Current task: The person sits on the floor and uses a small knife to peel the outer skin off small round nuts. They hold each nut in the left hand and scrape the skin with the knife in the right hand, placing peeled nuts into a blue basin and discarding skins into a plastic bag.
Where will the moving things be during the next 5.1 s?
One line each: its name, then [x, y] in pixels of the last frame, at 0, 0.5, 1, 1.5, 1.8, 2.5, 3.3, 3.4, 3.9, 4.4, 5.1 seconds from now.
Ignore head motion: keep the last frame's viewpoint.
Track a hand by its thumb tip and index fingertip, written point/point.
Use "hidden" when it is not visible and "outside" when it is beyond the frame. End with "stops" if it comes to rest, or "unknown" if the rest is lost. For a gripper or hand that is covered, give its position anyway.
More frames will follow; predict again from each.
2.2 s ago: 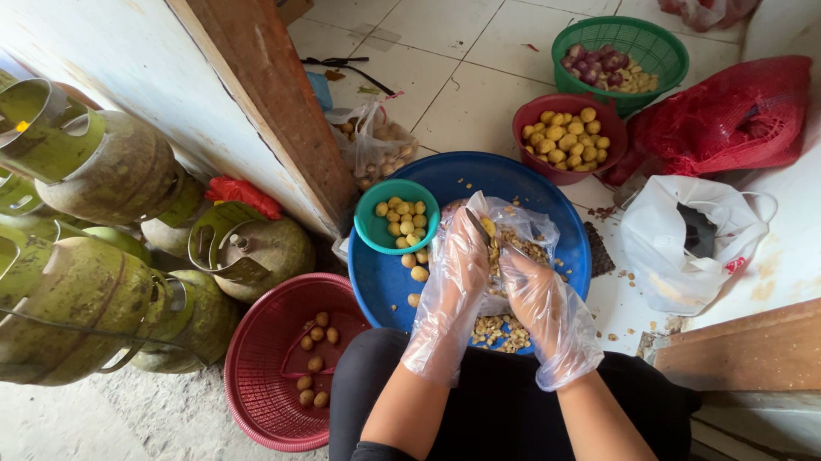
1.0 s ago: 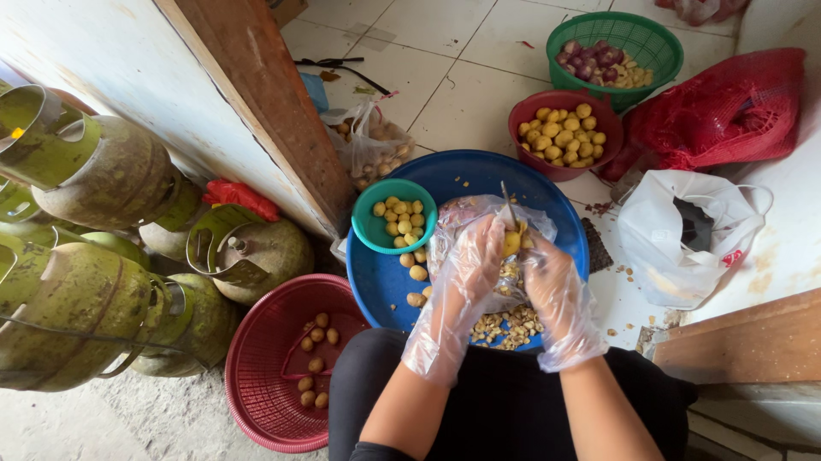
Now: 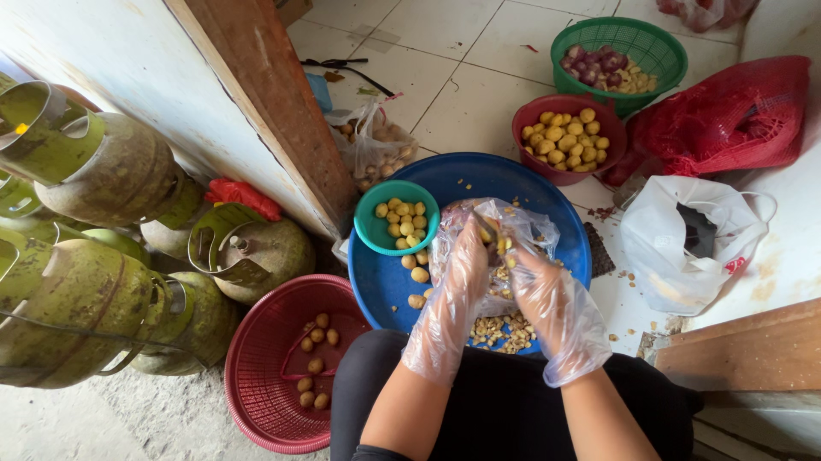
small paring knife: [490, 232] [482, 234] [481, 236] [498, 225] [485, 237] [495, 232] [494, 232] [494, 233] [503, 232] [493, 229] [505, 225]
right hand: [512, 272]/[508, 245] [508, 255]/[502, 235] [507, 270]/[501, 250] [512, 263]/[508, 256] [503, 265]/[502, 242] [512, 259]/[510, 246] [509, 260]/[508, 252] [509, 261]/[510, 253] [515, 259]/[509, 254] [509, 258]/[512, 260] [519, 253]/[516, 235]

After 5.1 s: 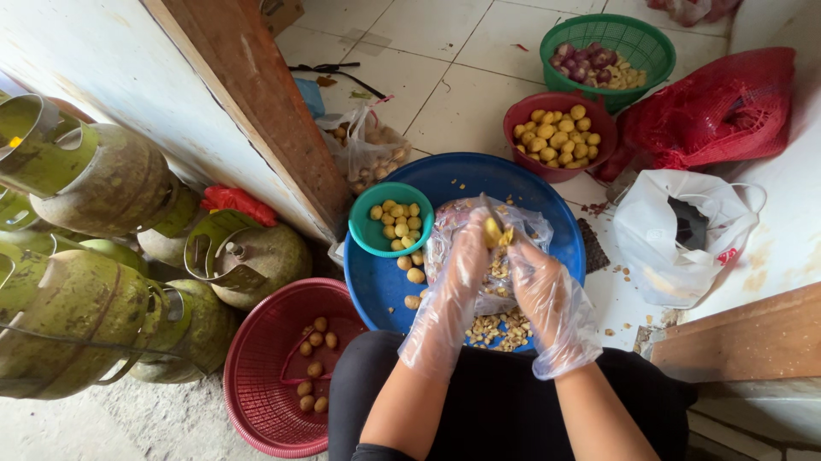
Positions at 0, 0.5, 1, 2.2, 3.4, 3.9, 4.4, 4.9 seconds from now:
small paring knife: [498, 223] [480, 230] [471, 233] [483, 229] [493, 222] [475, 230] [484, 228] [489, 226]
left hand: [478, 212]/[505, 227] [466, 213]/[492, 223] [465, 214]/[487, 227] [468, 217]/[490, 229] [469, 215]/[493, 229] [472, 216]/[477, 217] [469, 215]/[489, 213] [479, 219]/[492, 214]
right hand: [511, 250]/[509, 232] [497, 257]/[500, 240] [493, 259]/[490, 235] [501, 256]/[499, 254] [502, 244]/[500, 231] [496, 259]/[495, 233] [497, 253]/[500, 242] [502, 251]/[502, 241]

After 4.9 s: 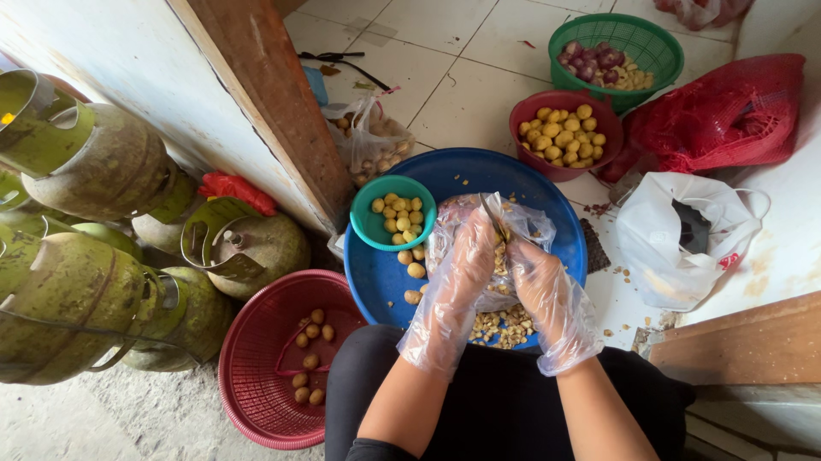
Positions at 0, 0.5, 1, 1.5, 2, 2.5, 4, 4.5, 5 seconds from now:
small paring knife: [495, 224] [511, 212] [506, 218] [475, 231] [495, 225] [492, 225] [493, 224] [498, 222] [511, 224]
small round yellow nut: [496, 229] [506, 235] [499, 225] [481, 221] [493, 234] [491, 229] [488, 231] [495, 235] [500, 238]
left hand: [488, 216]/[501, 212] [499, 227]/[511, 221] [479, 212]/[504, 215] [474, 212]/[486, 217] [481, 215]/[504, 215] [478, 209]/[498, 214] [473, 213]/[489, 216] [476, 216]/[486, 216] [485, 217]/[499, 229]

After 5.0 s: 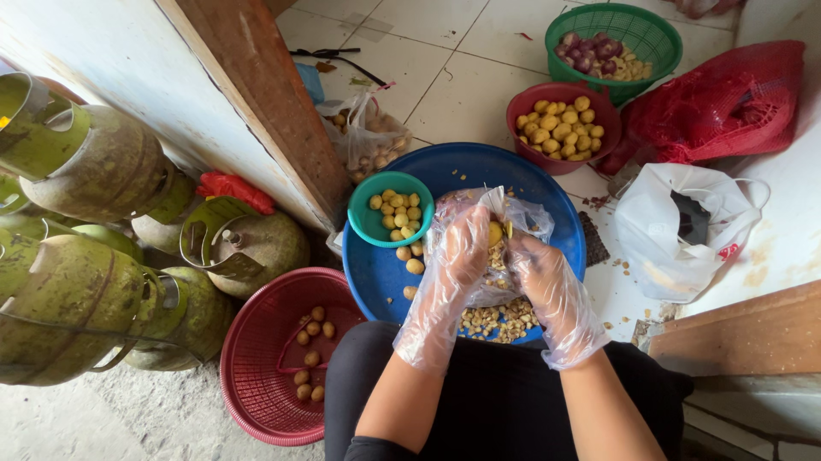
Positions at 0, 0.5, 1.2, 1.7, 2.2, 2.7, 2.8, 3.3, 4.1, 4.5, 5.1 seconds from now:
small paring knife: [505, 218] [492, 223] [490, 217] [476, 225] [487, 221] [488, 220] [486, 217] [482, 216] [491, 210] [470, 226] [478, 220]
small round yellow nut: [494, 232] [482, 224] [490, 225] [481, 220] [482, 224] [481, 226] [484, 226] [480, 225] [490, 227] [473, 220] [476, 224]
left hand: [479, 211]/[493, 222] [465, 200]/[490, 215] [478, 213]/[491, 208] [480, 219]/[480, 214] [457, 210]/[487, 214] [458, 212]/[486, 221] [459, 214]/[490, 218] [453, 212]/[482, 217] [465, 211]/[494, 218] [456, 206]/[477, 205] [461, 206]/[484, 213]
right hand: [509, 245]/[498, 244] [503, 249]/[499, 251] [505, 247]/[506, 232] [497, 253]/[493, 234] [498, 250]/[493, 248] [499, 251]/[491, 244] [497, 243]/[496, 239] [505, 256]/[496, 241] [501, 242]/[495, 230] [492, 245]/[488, 243] [495, 249]/[491, 254]

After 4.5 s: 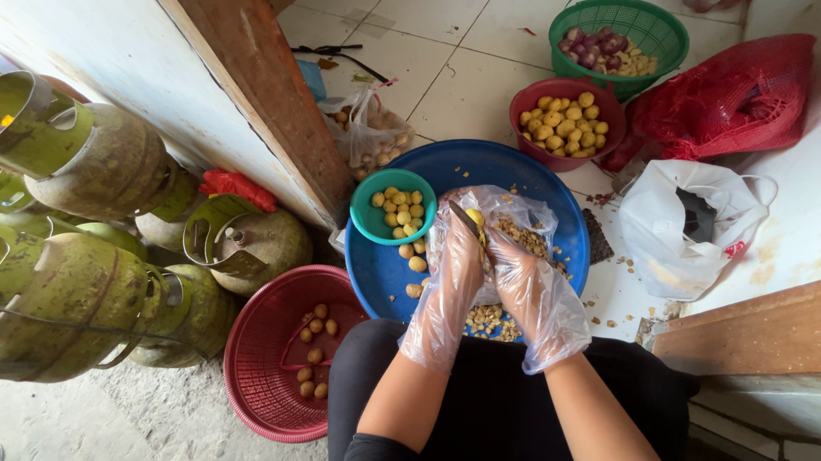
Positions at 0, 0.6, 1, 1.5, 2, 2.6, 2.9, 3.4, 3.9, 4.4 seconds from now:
small paring knife: [471, 225] [480, 219] [485, 217] [506, 207] [483, 219] [487, 216] [486, 219] [503, 204] [482, 220] [481, 220]
small round yellow nut: [475, 219] [477, 223] [483, 223] [500, 217] [488, 218] [486, 219] [487, 219] [499, 226] [482, 218] [482, 218]
left hand: [458, 205]/[479, 204] [463, 206]/[486, 212] [464, 203]/[489, 210] [480, 203]/[499, 212] [488, 219]/[480, 211] [468, 206]/[487, 213] [466, 207]/[486, 213] [479, 213]/[503, 221] [461, 210]/[488, 216] [458, 209]/[490, 216]
right hand: [493, 245]/[489, 243] [496, 249]/[492, 253] [501, 247]/[500, 225] [516, 233]/[514, 217] [504, 245]/[500, 222] [502, 245]/[500, 228] [500, 248]/[499, 234] [510, 232]/[503, 221] [497, 251]/[498, 235] [495, 248]/[491, 229]

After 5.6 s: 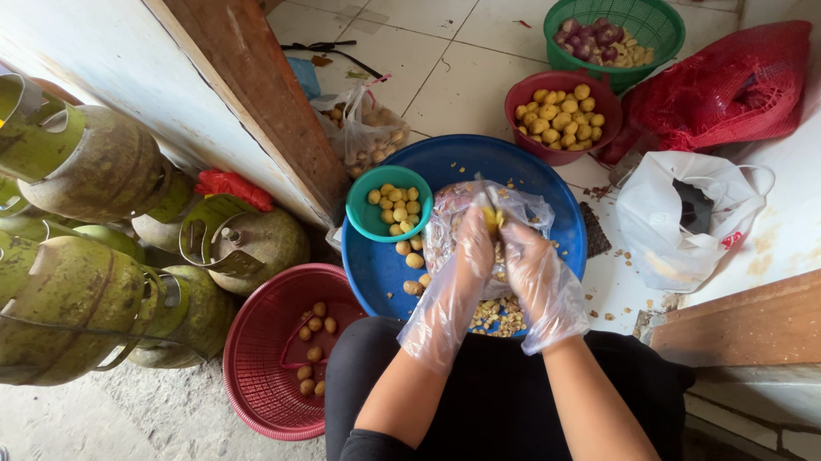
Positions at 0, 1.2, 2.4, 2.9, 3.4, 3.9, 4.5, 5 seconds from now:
small paring knife: [490, 204] [491, 203] [478, 214] [495, 202] [496, 200] [472, 219] [472, 217] [476, 214]
left hand: [476, 209]/[496, 206] [472, 207]/[496, 210] [456, 201]/[481, 209] [473, 203]/[497, 214] [468, 205]/[494, 214] [456, 201]/[483, 207] [457, 202]/[482, 206] [465, 201]/[487, 214]
right hand: [501, 235]/[496, 216] [504, 235]/[500, 224] [494, 244]/[495, 220] [499, 225]/[492, 212] [506, 229]/[501, 213] [486, 240]/[483, 221] [489, 247]/[485, 227] [493, 239]/[487, 224]

